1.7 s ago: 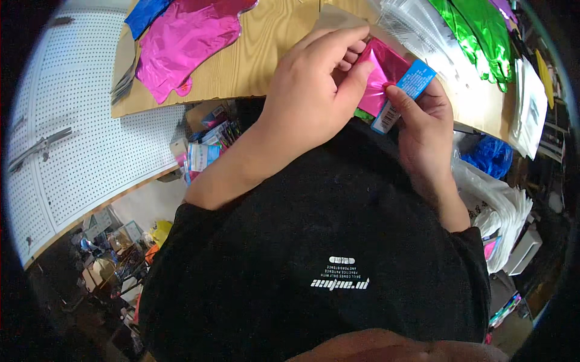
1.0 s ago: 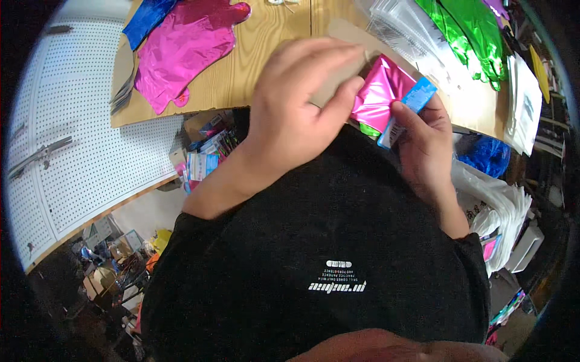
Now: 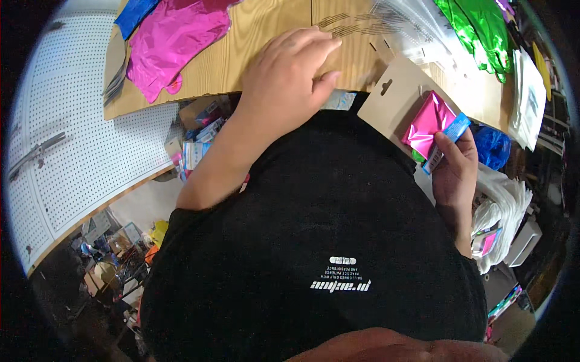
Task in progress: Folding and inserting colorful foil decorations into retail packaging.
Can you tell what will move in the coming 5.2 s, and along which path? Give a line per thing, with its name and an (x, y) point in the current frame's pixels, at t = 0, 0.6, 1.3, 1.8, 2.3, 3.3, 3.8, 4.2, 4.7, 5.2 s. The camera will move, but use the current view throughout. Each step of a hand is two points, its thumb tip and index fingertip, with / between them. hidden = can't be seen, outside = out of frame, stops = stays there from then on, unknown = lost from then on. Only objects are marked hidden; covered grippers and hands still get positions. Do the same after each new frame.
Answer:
cardboard backing card with folded pink foil and blue label: (415, 113) (398, 117) (384, 111) (380, 96) (373, 82) (364, 68) (368, 57) (360, 54) (368, 53) (365, 54)
clear plastic bag with printed warning: (349, 38) (332, 42) (320, 45) (314, 51) (303, 47) (305, 40) (312, 26) (304, 24) (309, 25) (312, 27)
left hand: (336, 74)/(333, 48) (342, 73)/(334, 58) (338, 73)/(334, 67) (341, 87)/(341, 80) (340, 79)/(343, 72) (345, 91)/(350, 74) (334, 81)/(294, 43) (342, 75)/(333, 47) (320, 57)/(271, 34) (329, 68)/(344, 50)
right hand: (441, 134)/(444, 113) (423, 136)/(426, 119) (410, 130)/(411, 110) (405, 119)/(411, 102) (398, 107)/(409, 84) (385, 91)/(397, 65) (396, 83)/(408, 61) (399, 78)/(410, 58) (394, 87)/(415, 62) (391, 80)/(409, 57)

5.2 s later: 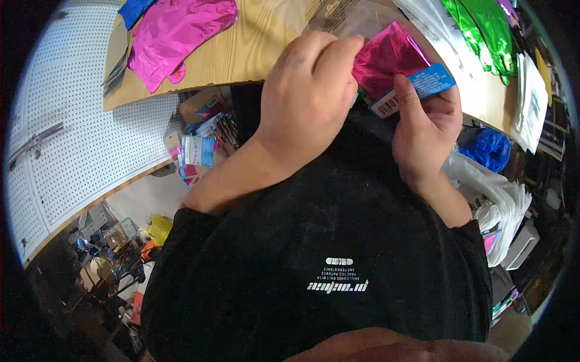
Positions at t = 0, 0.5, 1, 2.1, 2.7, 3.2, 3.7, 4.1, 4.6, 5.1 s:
cardboard backing card with folded pink foil and blue label: (376, 49) (366, 46) (362, 41) (343, 33) (339, 38) (338, 33) (338, 29) (342, 25) (345, 16) (344, 16)
clear plastic bag with printed warning: (324, 18) (318, 19) (318, 17) (315, 13) (309, 18) (322, 21) (328, 20) (335, 18) (343, 14) (344, 16)
left hand: (340, 61)/(356, 43) (345, 59)/(360, 43) (346, 60)/(365, 46) (350, 39)/(356, 26) (350, 45)/(353, 34) (352, 43)/(351, 40) (362, 37)/(358, 34) (353, 47)/(351, 41) (340, 54)/(341, 48) (337, 57)/(334, 51)
right hand: (401, 76)/(419, 54) (393, 72)/(404, 52) (382, 69)/(399, 42) (376, 68)/(378, 50) (373, 68)/(381, 51) (379, 70)/(383, 53) (380, 61)/(385, 51) (384, 49)/(394, 48) (366, 68)/(379, 49) (364, 66)/(373, 49)

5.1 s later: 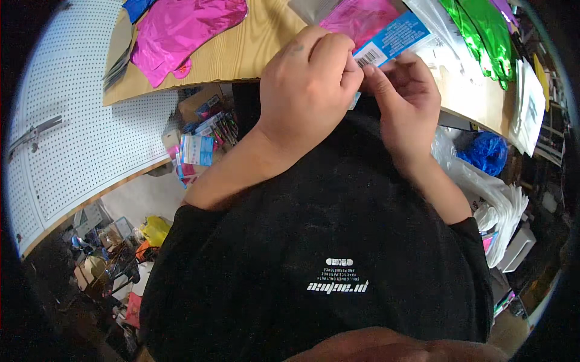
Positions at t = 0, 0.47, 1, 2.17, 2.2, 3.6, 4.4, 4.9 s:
cardboard backing card with folded pink foil and blue label: (354, 18) (357, 17) (368, 19) (347, 34) (341, 38) (343, 58) (348, 63) (351, 58)
clear plastic bag with printed warning: (354, 18) (357, 17) (368, 19) (347, 34) (341, 38) (343, 58) (348, 63) (351, 58)
left hand: (347, 57)/(345, 51) (349, 58)/(352, 50) (347, 64)/(348, 47) (293, 26)/(292, 12) (275, 10)/outside (298, 21)/(302, 23) (302, 25)/(304, 27) (297, 28)/(304, 28)
right hand: (372, 67)/(381, 51) (371, 64)/(381, 55) (372, 66)/(385, 57) (383, 83)/(390, 83) (382, 85)/(390, 87) (393, 95)/(400, 95) (394, 97)/(398, 92) (401, 88)/(404, 84)

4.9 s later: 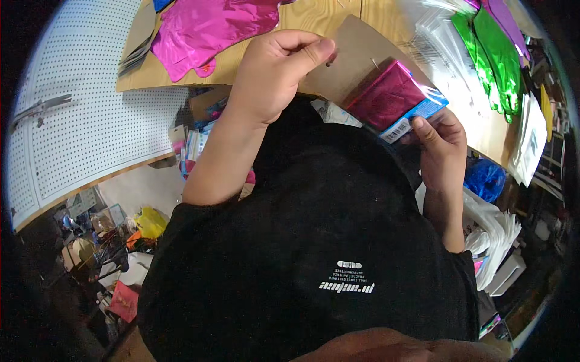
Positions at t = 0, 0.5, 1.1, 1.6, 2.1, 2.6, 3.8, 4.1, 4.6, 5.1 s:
cardboard backing card with folded pink foil and blue label: (373, 83) (373, 81) (367, 82) (368, 85) (368, 89) (366, 89) (336, 51) (343, 51) (338, 53) (337, 53)
clear plastic bag with printed warning: (373, 83) (373, 81) (367, 82) (368, 85) (368, 89) (366, 89) (339, 53) (346, 52) (341, 55) (339, 55)
left hand: (328, 48)/(334, 47) (318, 46)/(324, 52) (317, 46)/(323, 45) (326, 45)/(328, 41) (332, 47)/(332, 42) (327, 44)/(326, 39) (308, 39)/(295, 21) (356, 73)/(343, 45) (367, 88)/(357, 56) (361, 86)/(361, 65)

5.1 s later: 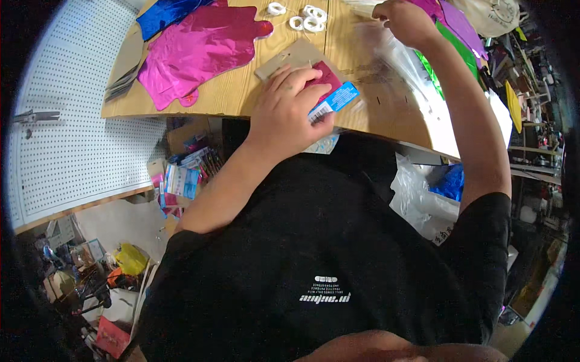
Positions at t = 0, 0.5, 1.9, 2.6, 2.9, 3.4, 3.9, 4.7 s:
cardboard backing card with folded pink foil and blue label: (305, 81) (307, 83) (301, 82) (306, 83) (311, 81) (311, 78) (312, 149) (322, 183)
clear plastic bag with printed warning: (307, 83) (309, 85) (303, 84) (309, 84) (312, 83) (312, 79) (313, 146) (322, 181)
thin translucent straw: hidden hidden (356, 102) (352, 89) (340, 71) hidden hidden hidden
left hand: (328, 109)/(326, 90) (326, 108)/(325, 100) (320, 103)/(320, 100) (318, 108)/(318, 105) (317, 109)/(319, 106) (326, 122)/(321, 95) (299, 122)/(291, 115) (341, 151)/(348, 140)
right hand: (386, 25)/(381, 16) (396, 20)/(397, 7) (365, 114)/(374, 123) (357, 109)/(356, 88) (360, 105)/(355, 86) (352, 87)/(354, 75) (356, 142)/(363, 107) (354, 159)/(343, 135)

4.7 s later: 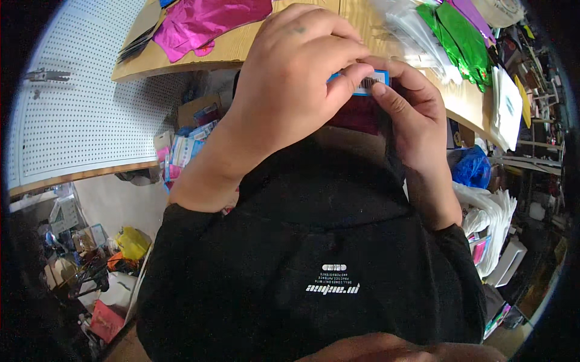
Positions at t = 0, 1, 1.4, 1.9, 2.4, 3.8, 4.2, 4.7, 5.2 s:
cardboard backing card with folded pink foil and blue label: (344, 109) (354, 111) (359, 113) (359, 122) (345, 127) (266, 118) (219, 133) (485, 156) (477, 263)
clear plastic bag with printed warning: (344, 107) (354, 110) (359, 112) (359, 122) (345, 127) (266, 118) (219, 133) (485, 156) (477, 263)
thin adhesive backing strip: hidden (363, 50) (311, 86) (281, 111) hidden hidden hidden hidden hidden
left hand: (365, 70)/(371, 52) (344, 35)/(342, 27) (230, 40)/(236, 43) (260, 97)/(262, 95) (282, 80)/(292, 72) (225, 96)/(236, 91) (183, 131)/(188, 123) (291, 68)/(284, 32) (255, 22)/(253, 12)
right hand: (376, 87)/(364, 64) (376, 87)/(366, 74) (411, 78)/(404, 63) (405, 88)/(403, 72) (392, 99)/(380, 72) (365, 106)/(361, 79) (372, 119)/(369, 89) (501, 155)/(501, 139) (492, 264)/(490, 259)

